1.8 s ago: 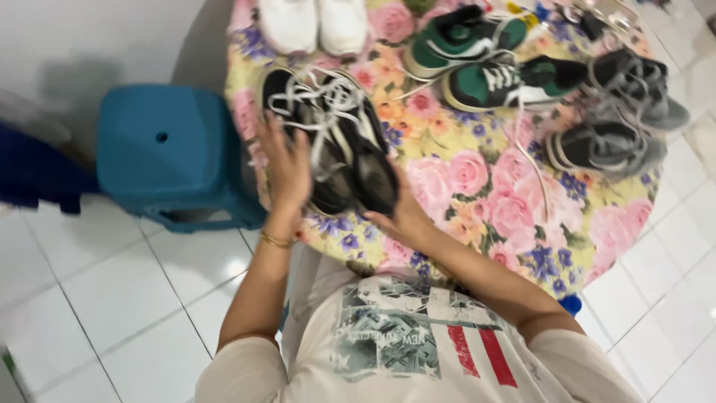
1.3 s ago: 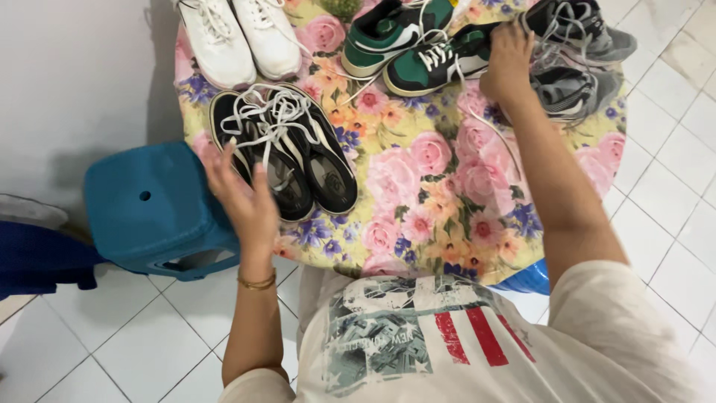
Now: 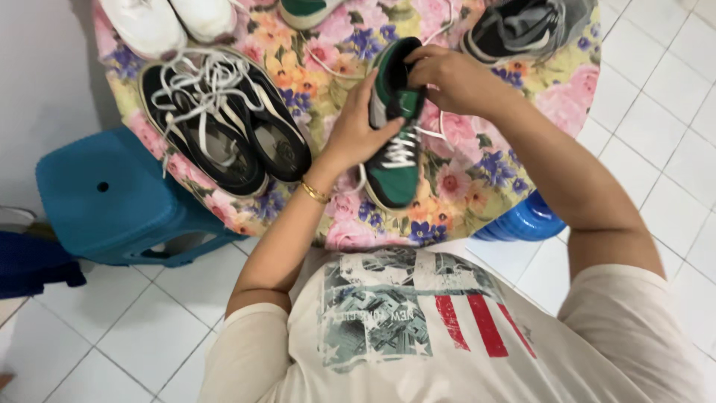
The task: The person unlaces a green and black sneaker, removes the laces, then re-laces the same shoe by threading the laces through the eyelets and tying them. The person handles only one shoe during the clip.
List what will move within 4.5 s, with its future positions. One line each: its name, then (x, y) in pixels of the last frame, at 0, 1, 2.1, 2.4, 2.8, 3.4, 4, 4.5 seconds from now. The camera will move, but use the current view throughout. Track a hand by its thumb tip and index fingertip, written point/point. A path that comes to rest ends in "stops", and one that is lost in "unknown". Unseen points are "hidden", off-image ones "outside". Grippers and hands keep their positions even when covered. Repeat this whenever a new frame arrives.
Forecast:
green and black sneaker: (394, 125) (375, 62) (366, 20) (385, 27) (390, 39) (395, 59) (389, 55) (380, 36)
white shoelace: (399, 146) (411, 124) (412, 129) (407, 113) (405, 115) (401, 121) (401, 116) (400, 113)
left hand: (405, 122)/(376, 63) (366, 79)/(371, 60) (372, 87)/(379, 68) (394, 113)/(374, 106) (386, 102)/(379, 105) (396, 112)/(381, 112) (396, 111)/(382, 105) (393, 120)/(393, 82)
right hand: (430, 95)/(412, 86) (449, 102)/(446, 76) (584, 31)/(553, 37) (436, 78)/(439, 71) (419, 103)/(422, 104) (412, 111)/(421, 111) (411, 110)/(424, 107) (403, 107)/(401, 87)

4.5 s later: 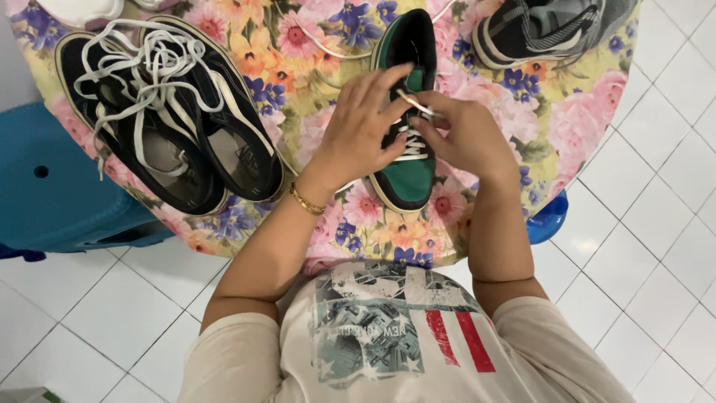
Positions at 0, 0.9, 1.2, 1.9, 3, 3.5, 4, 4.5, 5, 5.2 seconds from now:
left hand: (403, 140)/(408, 100) (398, 129)/(389, 65) (398, 126)/(389, 60) (401, 130)/(392, 70) (379, 106)/(367, 102) (401, 105)/(370, 118) (381, 115)/(372, 113) (383, 117)/(370, 116) (386, 115)/(373, 114) (393, 130)/(381, 125)
right hand: (416, 124)/(416, 101) (404, 80)/(412, 74) (408, 67)/(414, 63) (408, 73)/(415, 68) (458, 82)/(447, 91) (445, 89)/(434, 81) (444, 93)/(443, 88) (410, 127)/(408, 117) (409, 122)/(411, 122) (407, 126)/(404, 120)

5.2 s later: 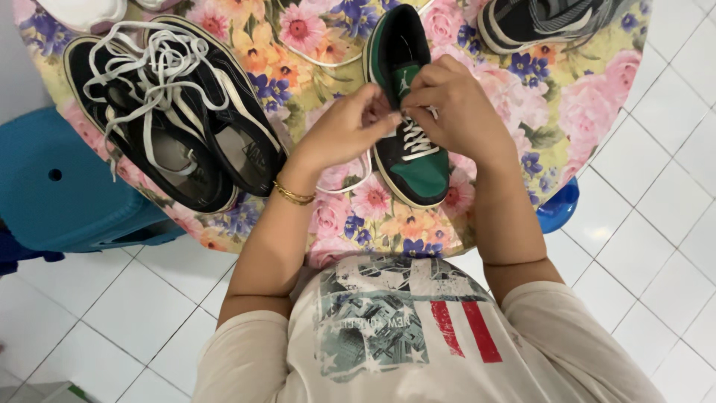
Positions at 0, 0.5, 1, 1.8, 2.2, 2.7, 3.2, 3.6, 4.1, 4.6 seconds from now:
green and black sneaker: (405, 109) (403, 107) (388, 106) (388, 105) (389, 105) (388, 105) (387, 102) (385, 100) (388, 105) (390, 108)
white shoelace: (415, 134) (413, 129) (393, 116) (391, 121) (390, 121) (394, 125) (407, 126) (412, 121) (408, 123) (401, 125)
left hand: (395, 118)/(383, 114) (374, 111)/(369, 111) (133, 133)/(130, 128) (348, 109)/(342, 89) (362, 101)/(358, 99) (352, 121)/(341, 107) (351, 136)/(358, 152) (204, 33)/(258, 39) (390, 71)/(385, 62) (401, 73)/(404, 67)
right hand: (409, 113)/(405, 106) (407, 80)/(400, 65) (400, 63)/(395, 62) unknown

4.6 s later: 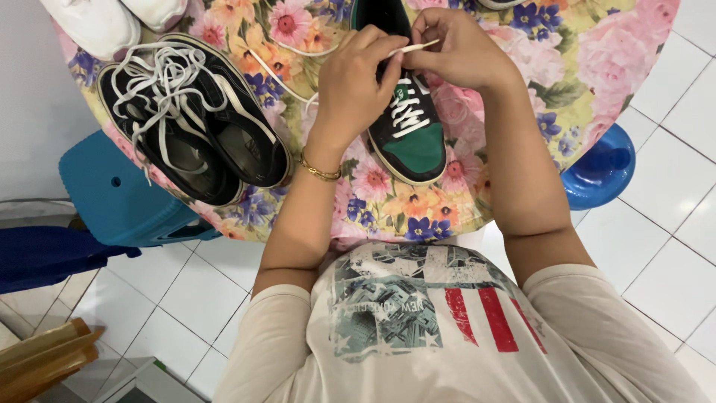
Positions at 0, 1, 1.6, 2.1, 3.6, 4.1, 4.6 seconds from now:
white shoelace: (406, 107) (402, 103) (403, 106) (406, 107) (421, 109) stops
left hand: (398, 54)/(401, 47) (398, 60)/(405, 52) (403, 76)/(392, 75) (395, 75)/(388, 75) (401, 99)/(385, 82) (391, 119)/(387, 84) (382, 102)/(360, 64)
right hand: (404, 59)/(417, 49) (417, 57)/(420, 45) (425, 56)/(427, 39) (428, 51)/(425, 33) outside unknown

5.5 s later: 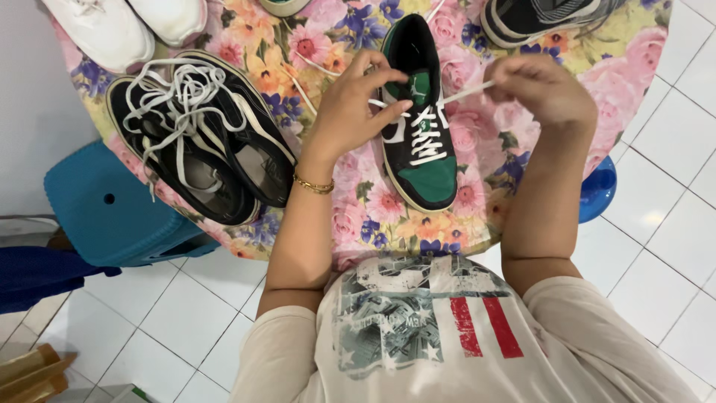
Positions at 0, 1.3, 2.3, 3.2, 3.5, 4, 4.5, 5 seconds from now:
green and black sneaker: (417, 116) (410, 114) (428, 114) (397, 117) (413, 111) (423, 118) (411, 117) (411, 117)
white shoelace: (426, 132) (416, 130) (437, 131) (411, 133) (428, 132) (434, 135) (421, 131) (420, 130)
left hand: (409, 105)/(401, 81) (416, 91)/(400, 69) (436, 134)/(410, 87) (383, 85)/(372, 63) (426, 129)/(412, 124) (420, 127)/(411, 126) (407, 117)/(397, 109) (404, 107)/(410, 99)
right hand: (496, 75)/(491, 80) (433, 104)/(423, 82) (442, 82)/(447, 84) (475, 41)/(482, 32) (441, 81)/(438, 59) (428, 96)/(431, 75) (429, 91)/(435, 73) (430, 89)/(437, 75)

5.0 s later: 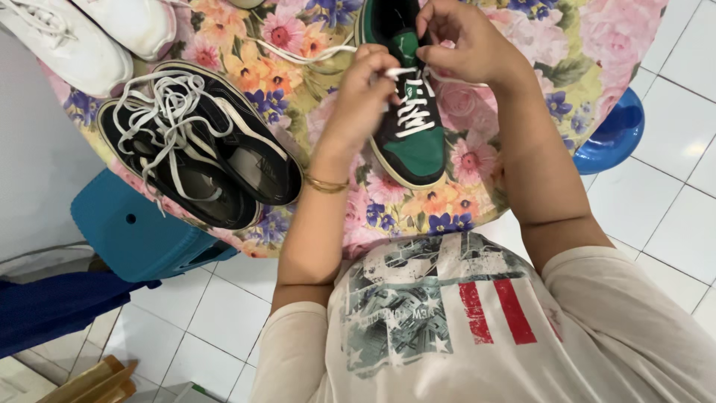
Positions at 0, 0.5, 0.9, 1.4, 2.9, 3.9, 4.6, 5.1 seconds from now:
green and black sneaker: (404, 92) (384, 88) (396, 76) (418, 89) hidden (406, 106) (409, 97) (408, 96)
white shoelace: (413, 105) (389, 101) (402, 88) (421, 102) (413, 105) (415, 114) (419, 106) (421, 110)
left hand: (394, 84)/(399, 74) (374, 57)/(384, 78) (391, 58)/(396, 74) (370, 45)/(346, 72) (215, 68)/(184, 52) (391, 75)/(388, 62) stops
right hand: (420, 57)/(425, 40) (405, 52)/(422, 37) (423, 32)/(445, 30) (432, 48)/(443, 32) unknown

